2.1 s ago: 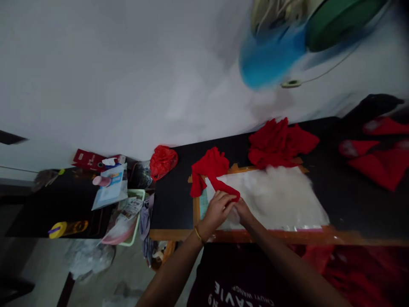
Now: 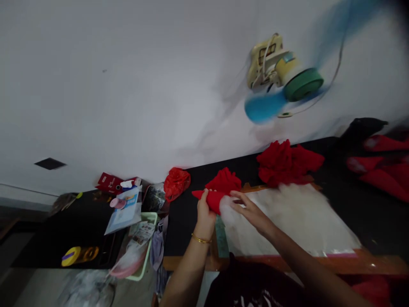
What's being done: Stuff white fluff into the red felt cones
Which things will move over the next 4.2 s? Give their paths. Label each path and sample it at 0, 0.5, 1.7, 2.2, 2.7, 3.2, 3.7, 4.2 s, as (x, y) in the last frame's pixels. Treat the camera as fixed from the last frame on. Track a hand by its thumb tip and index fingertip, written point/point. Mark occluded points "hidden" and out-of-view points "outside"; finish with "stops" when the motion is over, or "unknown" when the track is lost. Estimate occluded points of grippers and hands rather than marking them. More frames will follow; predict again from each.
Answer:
red felt cone: (212, 200) (227, 202) (237, 207) (232, 204) (240, 211) (244, 212) (238, 208) (236, 207)
left hand: (210, 189)/(210, 189) (223, 188)/(221, 186) (240, 192)/(231, 182) (229, 188)/(222, 185) (241, 195)/(234, 191) (242, 193)/(227, 185) (231, 190)/(221, 185) (227, 190)/(226, 187)
right hand: (231, 204)/(230, 195) (246, 214)/(235, 213) (237, 213)/(227, 210) (240, 219)/(231, 214) (240, 219)/(232, 211) (238, 211)/(230, 199) (239, 220)/(228, 208) unknown

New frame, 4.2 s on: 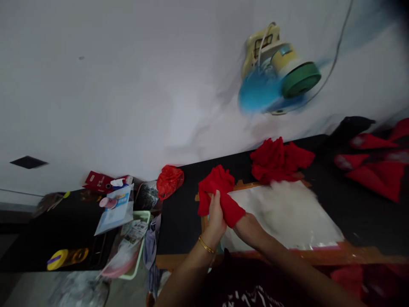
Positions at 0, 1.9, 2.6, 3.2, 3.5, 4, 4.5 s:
red felt cone: (229, 207) (233, 207) (235, 203) (221, 193) (230, 194) (233, 199) (223, 201)
tuft of white fluff: hidden hidden (245, 205) (231, 195) (241, 200) (244, 211) (233, 202)
left hand: (219, 190)/(219, 187) (230, 199)/(232, 197) (228, 195)/(234, 194) (219, 183)/(225, 183) (227, 184)/(231, 183) (229, 193)/(231, 190) (224, 189)/(226, 190)

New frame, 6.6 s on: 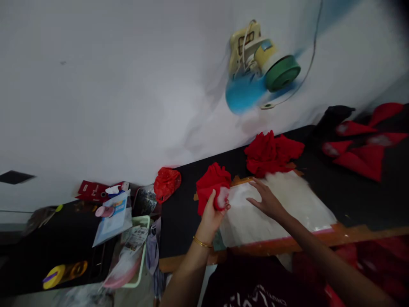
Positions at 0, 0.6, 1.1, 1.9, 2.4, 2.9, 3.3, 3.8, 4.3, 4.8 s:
red felt cone: (220, 198) (233, 203) (237, 200) (237, 199) (242, 204) (240, 203) (246, 206) (247, 212) (249, 211) (245, 216)
tuft of white fluff: (223, 197) (234, 203) (237, 200) (238, 198) (244, 205) (241, 203) (248, 207) (248, 214) (249, 211) (246, 219)
left hand: (215, 188)/(222, 191) (230, 202)/(225, 196) (230, 198)/(229, 199) (232, 198)/(231, 201) (238, 206)/(237, 201) (235, 205)/(234, 199) (240, 207)/(239, 200) (240, 208)/(241, 205) (239, 211)/(233, 204) (240, 212)/(241, 207)
right hand: (248, 194)/(247, 183) (237, 197)/(238, 199) (238, 194)/(238, 193) (240, 202)/(237, 194) (245, 201)/(243, 198) (249, 205)/(245, 201) (254, 207)/(251, 196) (251, 207)/(248, 205) (257, 207)/(254, 204) (246, 212)/(243, 207)

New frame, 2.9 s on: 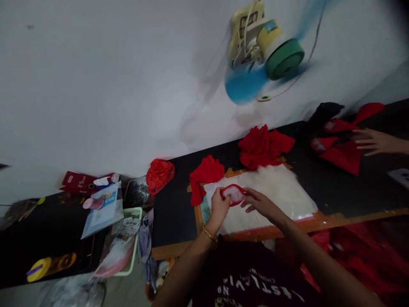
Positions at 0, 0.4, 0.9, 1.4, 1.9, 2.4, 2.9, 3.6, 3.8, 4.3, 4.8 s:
red felt cone: (233, 195) (238, 197) (239, 204) (241, 203) (237, 207) (232, 204) (230, 194) (231, 193) (232, 195) (236, 195) (226, 196)
tuft of white fluff: (233, 195) (240, 198) (239, 205) (241, 203) (237, 210) (232, 205) (229, 197) (231, 190) (231, 193) (236, 194) hidden
left hand: (228, 197)/(227, 192) (232, 199)/(232, 192) (232, 200)/(233, 197) (231, 202)/(226, 195) (232, 203)/(234, 199) (227, 201)/(225, 194) (227, 201)/(225, 188) (233, 199)/(225, 184) (227, 200)/(222, 184) (233, 202)/(226, 186) (220, 185)/(226, 184)
right hand: (241, 197)/(237, 193) (246, 199)/(243, 188) (243, 199)/(240, 197) (248, 198)/(246, 196) (238, 203)/(235, 199) (234, 196)/(231, 195) (236, 198)/(232, 194) (234, 193)/(237, 193) (235, 195)/(238, 196) (241, 194)/(242, 194) (242, 205)/(242, 199)

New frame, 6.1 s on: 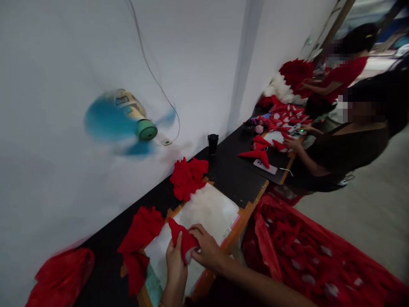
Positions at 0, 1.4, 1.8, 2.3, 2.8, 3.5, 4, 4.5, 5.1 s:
red felt cone: (183, 239) hidden hidden (242, 148) stops
red felt cone: hidden (132, 276) (132, 276) (127, 271) (149, 279) (164, 254) (164, 237) (161, 254) (143, 277)
left hand: (181, 231)/(180, 230) outside (136, 296)/(138, 285) (128, 285)/(134, 279) (148, 275)/(151, 273) (172, 256)/(175, 250) (165, 252)/(170, 247) (161, 266)/(158, 259) (129, 270)/(128, 268)
right hand: (196, 252)/(187, 236) (198, 254)/(199, 252) (175, 281)/(176, 281) (185, 239)/(181, 236) (168, 246)/(170, 249) (171, 259)/(176, 266) (167, 240)/(168, 243) (157, 258)/(157, 261) (140, 279)/(131, 275)

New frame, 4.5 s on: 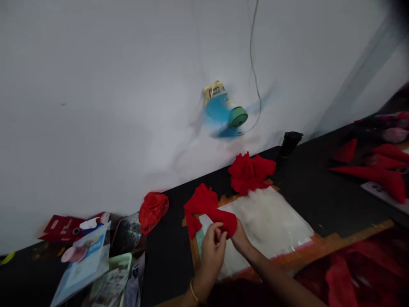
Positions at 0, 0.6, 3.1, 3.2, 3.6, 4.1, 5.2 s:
red felt cone: (224, 221) (210, 229) (221, 245) (222, 247) (225, 248) (222, 241) (212, 237)
left hand: (223, 229)/(222, 224) (203, 218)/(200, 216) (217, 227)/(211, 225) (210, 224)/(213, 225) (217, 225)/(216, 225) (210, 219)/(214, 222) (203, 220)/(208, 221)
right hand: (221, 222)/(219, 225) (207, 229)/(201, 223) unknown

